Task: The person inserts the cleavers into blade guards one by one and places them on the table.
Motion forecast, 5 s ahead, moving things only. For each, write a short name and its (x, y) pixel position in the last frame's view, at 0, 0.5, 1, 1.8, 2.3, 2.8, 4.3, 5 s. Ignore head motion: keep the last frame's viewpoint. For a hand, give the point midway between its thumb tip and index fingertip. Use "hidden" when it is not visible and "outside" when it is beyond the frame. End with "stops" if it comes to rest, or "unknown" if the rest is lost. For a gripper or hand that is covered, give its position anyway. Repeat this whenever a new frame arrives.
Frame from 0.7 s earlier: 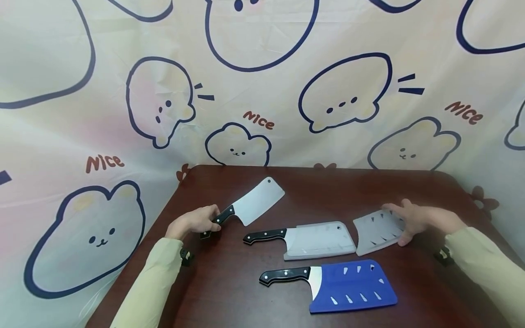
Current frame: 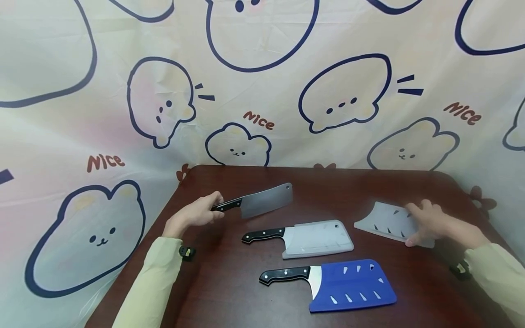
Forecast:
steel cleaver with black handle: (259, 202) (267, 197) (277, 190) (291, 177) (294, 178) (295, 178) (297, 164) (305, 161)
translucent white blade guard: (393, 223) (392, 207) (399, 197) (405, 173) (408, 171) hidden (390, 168) (398, 166)
left hand: (217, 211) (226, 203) (232, 193) (231, 185) (234, 185) (236, 185) (234, 179) (248, 177)
right hand: (400, 224) (400, 211) (402, 182) (422, 156) (435, 155) unknown

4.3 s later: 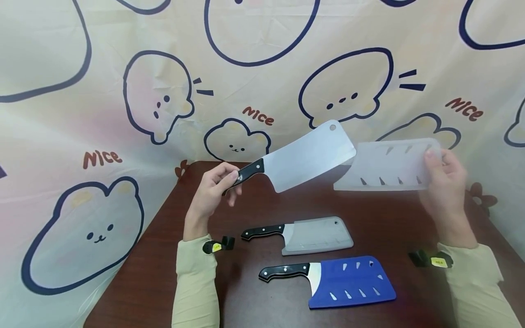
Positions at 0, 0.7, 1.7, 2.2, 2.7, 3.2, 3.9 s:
steel cleaver with black handle: (297, 161) (305, 157) (314, 191) (321, 191) (331, 190) (325, 192) (340, 195)
translucent white blade guard: (392, 165) (399, 163) (404, 172) (353, 186) (347, 188) (341, 190) (356, 194)
left hand: (233, 176) (248, 174) (261, 191) (269, 190) (281, 189) (275, 191) (280, 197)
right hand: (420, 151) (429, 147) (434, 147) (383, 162) unknown

